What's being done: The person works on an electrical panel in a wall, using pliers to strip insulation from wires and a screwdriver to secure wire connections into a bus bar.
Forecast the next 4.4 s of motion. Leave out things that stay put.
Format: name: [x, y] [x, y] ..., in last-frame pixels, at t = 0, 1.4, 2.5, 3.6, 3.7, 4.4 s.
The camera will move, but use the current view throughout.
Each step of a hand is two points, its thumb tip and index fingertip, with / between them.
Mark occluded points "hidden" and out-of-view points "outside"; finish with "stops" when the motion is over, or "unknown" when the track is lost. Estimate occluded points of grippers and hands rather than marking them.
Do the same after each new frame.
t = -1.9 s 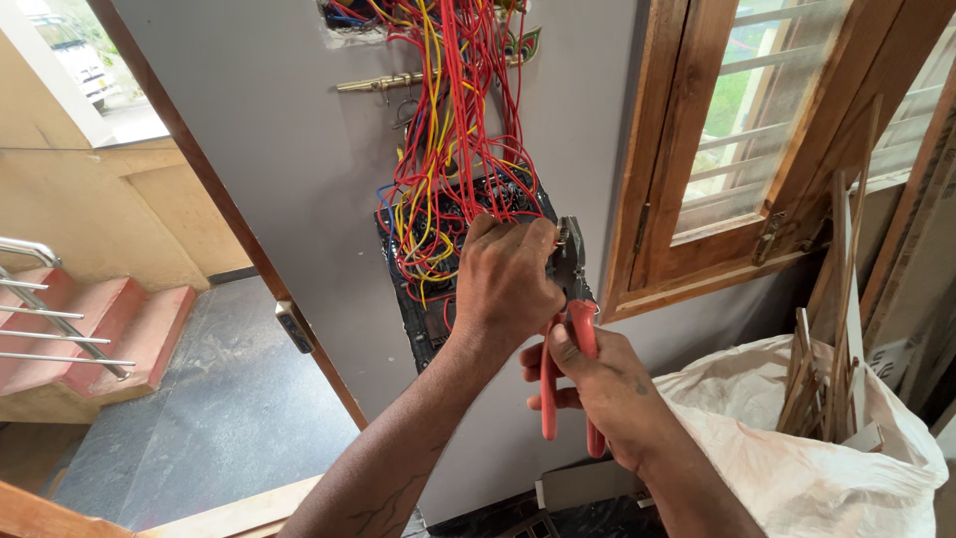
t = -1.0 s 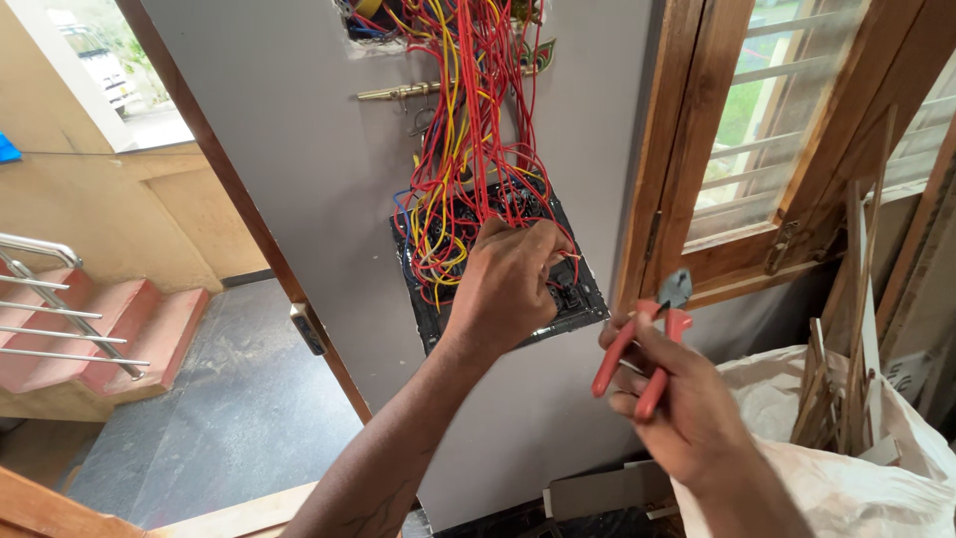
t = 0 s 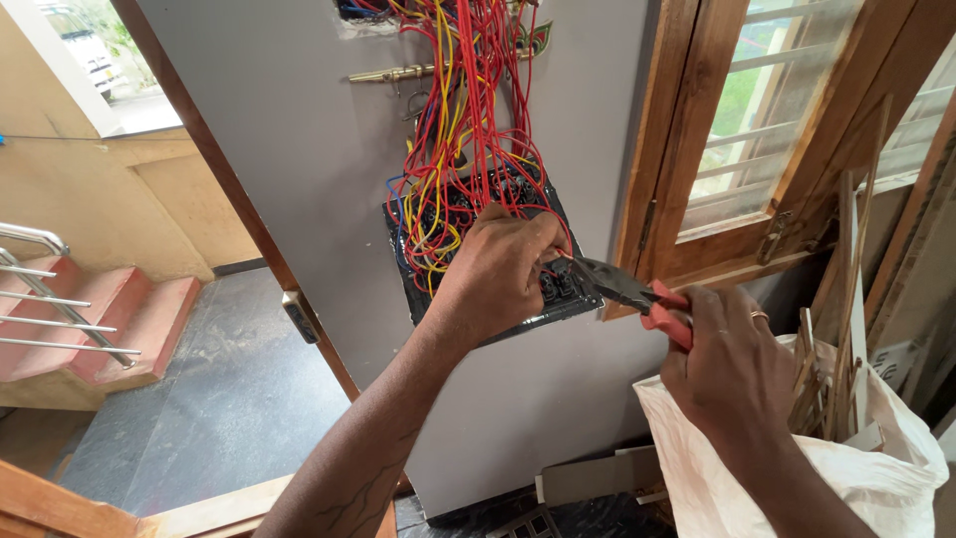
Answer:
red-handled pliers: [657, 306] [629, 370] [649, 309] [616, 371] [603, 359] [679, 320]
bunch of red wires: [478, 129] [488, 125] [485, 127] [480, 114] [475, 109] [441, 107]
left hand: [528, 268]/[554, 250] [542, 272]/[557, 272] [558, 274]/[564, 257] [548, 283]/[559, 273] [538, 282]/[553, 266] [538, 243]/[528, 241]
right hand: [673, 338]/[685, 299] [634, 368]/[624, 414] [683, 369]/[695, 286] [641, 381]/[621, 436] [635, 384]/[593, 400] [667, 305]/[648, 316]

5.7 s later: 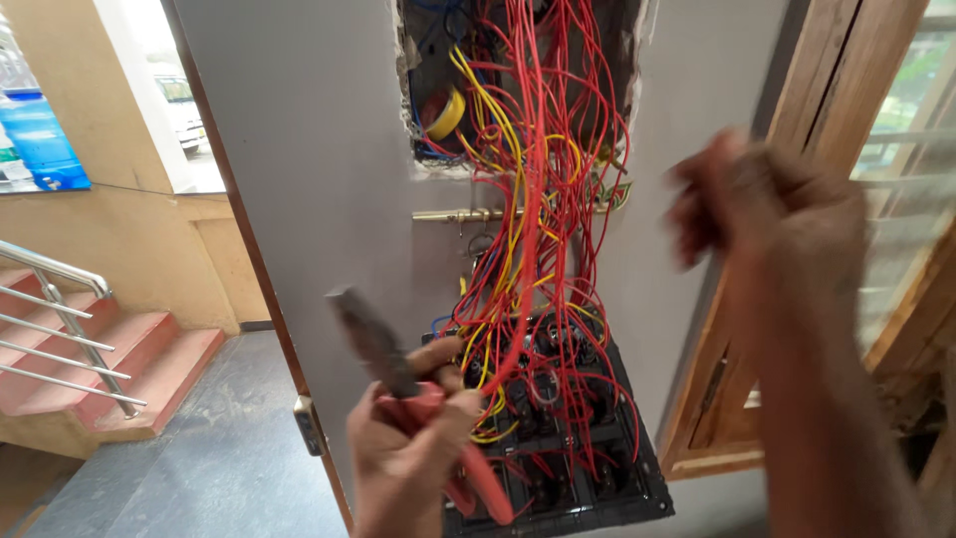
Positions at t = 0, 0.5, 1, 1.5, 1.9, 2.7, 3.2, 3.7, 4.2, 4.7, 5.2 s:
red-handled pliers: [415, 403] [403, 419] [418, 421] [435, 406] [425, 491] outside outside outside outside stops
yellow tester screwdriver: hidden hidden [603, 171] [724, 170] [639, 407] [614, 447] [611, 454] [550, 457] hidden hidden hidden
black switch panel: [544, 418] [544, 418] [544, 418] [544, 418] [544, 418] [532, 395] [502, 411] [493, 418] [495, 422] [506, 424] [509, 425]
bunch of red wires: [532, 239] [501, 241] [522, 251] [530, 254] [516, 266] stops
left hand: [469, 394]/[451, 348] [446, 404]/[443, 370] [472, 407]/[459, 359] [481, 401]/[467, 384] [468, 474]/[447, 499] [524, 489]/[515, 481] [487, 502]/[473, 499] [488, 505]/[481, 502] [484, 511]/[482, 507] [489, 512]/[490, 517] [492, 516]/[491, 515]
right hand: [729, 142]/[684, 186] [593, 139]/[614, 152] [614, 157]/[612, 164] [687, 173]/[697, 158] [630, 428]/[663, 359] [593, 458]/[623, 407] [591, 467]/[627, 411] [528, 470]/[543, 415] [527, 487]/[545, 469] [550, 496]/[570, 471] [551, 483]/[576, 459]

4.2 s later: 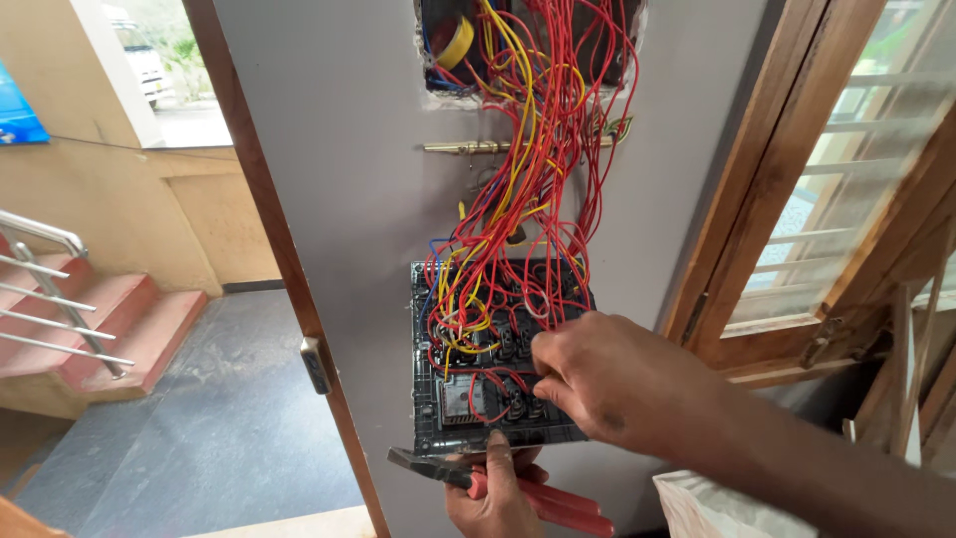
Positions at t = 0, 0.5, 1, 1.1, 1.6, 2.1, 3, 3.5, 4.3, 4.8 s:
black switch panel: [505, 353] [517, 354] [521, 356] [521, 357] [522, 358] [528, 360] stops
left hand: [495, 434]/[493, 432] [501, 434]/[501, 439] [504, 438]/[502, 438] [501, 436]/[503, 441] [504, 437]/[509, 445] [508, 437]/[510, 442] stops
right hand: [545, 400]/[561, 385] [565, 409]/[583, 388] [566, 398]/[587, 377] [570, 391]/[577, 381] [573, 405]/[570, 405] [563, 405]/[581, 383] [550, 403]/[564, 371] [586, 384]/[573, 378] [577, 371]/[573, 343] [554, 368]/[573, 364]

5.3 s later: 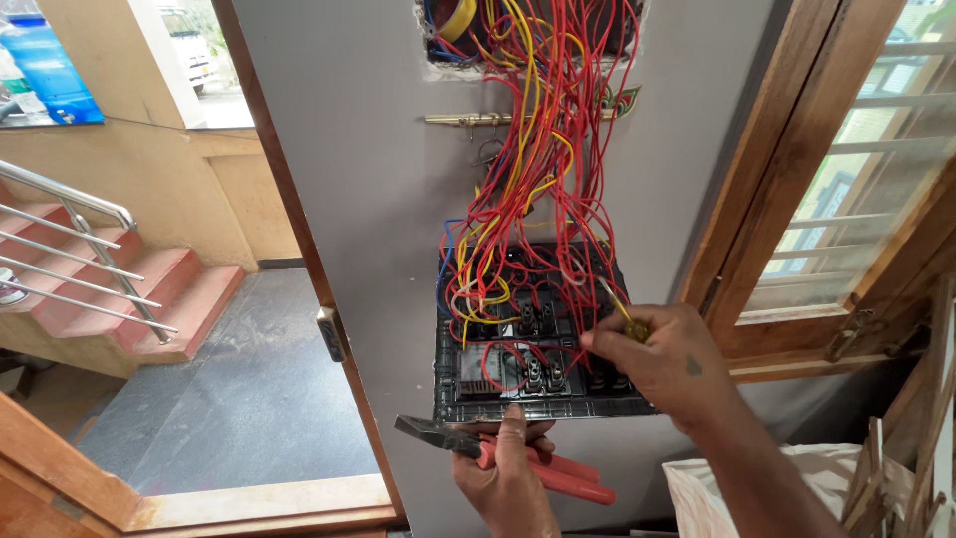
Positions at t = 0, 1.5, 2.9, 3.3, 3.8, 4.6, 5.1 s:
red-handled pliers: [493, 451] [501, 431] [519, 426] [495, 436] [501, 441] [500, 443] [511, 448]
yellow tester screwdriver: [630, 321] hidden hidden [590, 348] [578, 352] [469, 265] [647, 319]
black switch panel: [538, 332] [538, 310] [558, 309] [529, 315] [527, 318] [534, 323] [549, 321]
bunch of red wires: [532, 173] [532, 173] [532, 173] [532, 173] [532, 173] [547, 148] [638, 164]
left hand: [512, 408]/[501, 411] [507, 389]/[498, 390] [538, 388]/[531, 388] [511, 394]/[504, 398] [513, 398]/[504, 403] [516, 404]/[505, 410] [511, 403]/[509, 401]
right hand: [589, 339]/[594, 347] [494, 397]/[458, 391] [527, 403]/[525, 390] [579, 359]/[584, 346] [556, 376]/[554, 345] [477, 260]/[459, 251] [614, 331]/[604, 306]

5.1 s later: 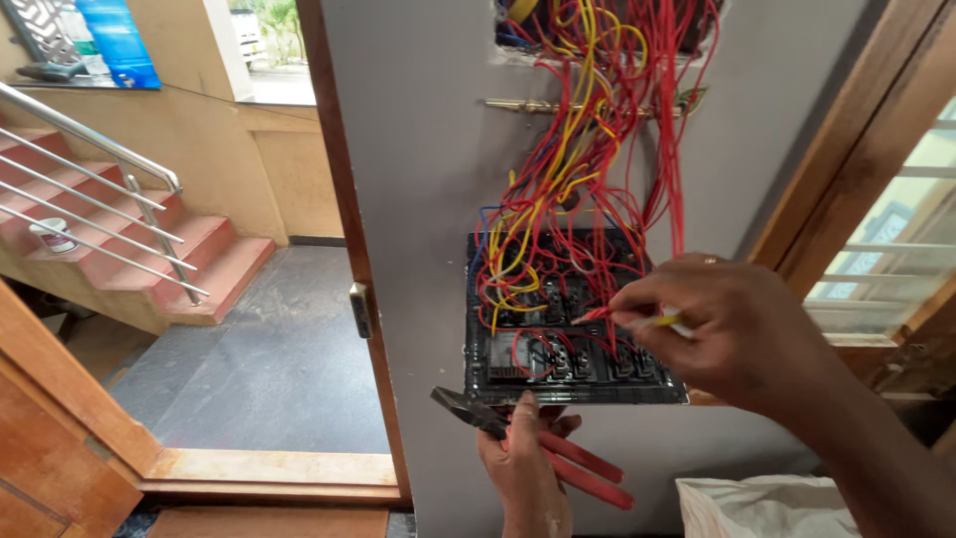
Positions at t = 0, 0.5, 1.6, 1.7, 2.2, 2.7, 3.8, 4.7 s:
red-handled pliers: [520, 436] [532, 421] [535, 421] [535, 420] [533, 419] [527, 420] [557, 415] [547, 411]
yellow tester screwdriver: [669, 320] [623, 335] [641, 302] [641, 305] [615, 334] [606, 321] [623, 321] [622, 283]
bunch of red wires: [672, 167] [664, 166] [668, 156] [665, 155] [642, 158] [643, 159] [644, 156] [623, 158]
left hand: [524, 393]/[521, 391] [534, 373]/[529, 372] [533, 369]/[530, 371] [533, 370]/[527, 373] [536, 373]/[533, 371] [534, 376]/[527, 369] [567, 367]/[550, 349] [566, 376]/[544, 355]
right hand: [635, 329]/[626, 304] [654, 327]/[649, 327] [622, 327]/[634, 311] [628, 331]/[636, 316] [645, 339]/[640, 328] [624, 333]/[625, 324] [619, 340]/[620, 318] [594, 295]/[610, 241]

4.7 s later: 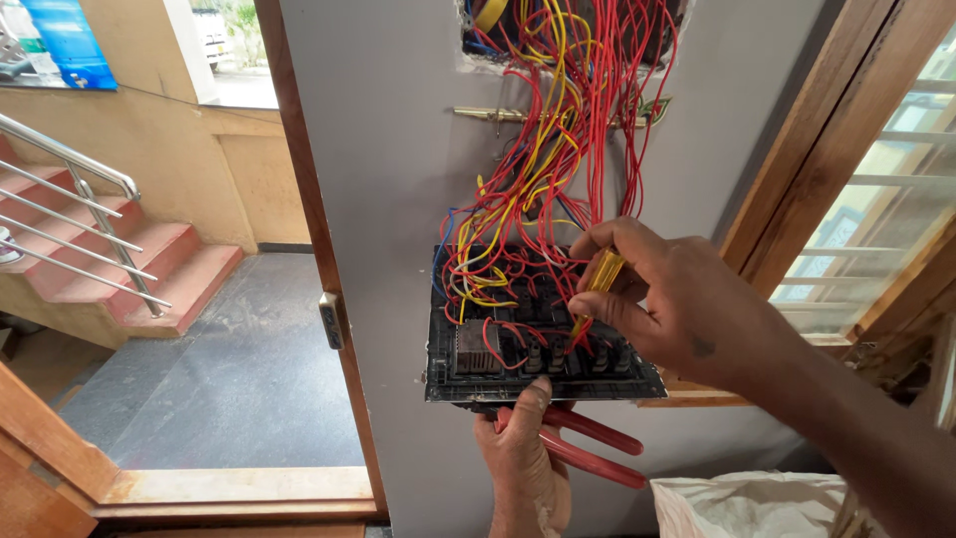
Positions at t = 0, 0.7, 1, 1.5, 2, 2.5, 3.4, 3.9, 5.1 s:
yellow tester screwdriver: [595, 290] [585, 291] [585, 289] [571, 286] [577, 296] [578, 300] [573, 326] stops
right hand: [567, 302]/[583, 249] [560, 296]/[573, 256] [552, 293]/[572, 261] [544, 309]/[560, 278] [562, 332]/[570, 308] [571, 325]/[577, 308] [567, 331]/[585, 316] [573, 340]/[564, 331] [568, 333]/[584, 316]

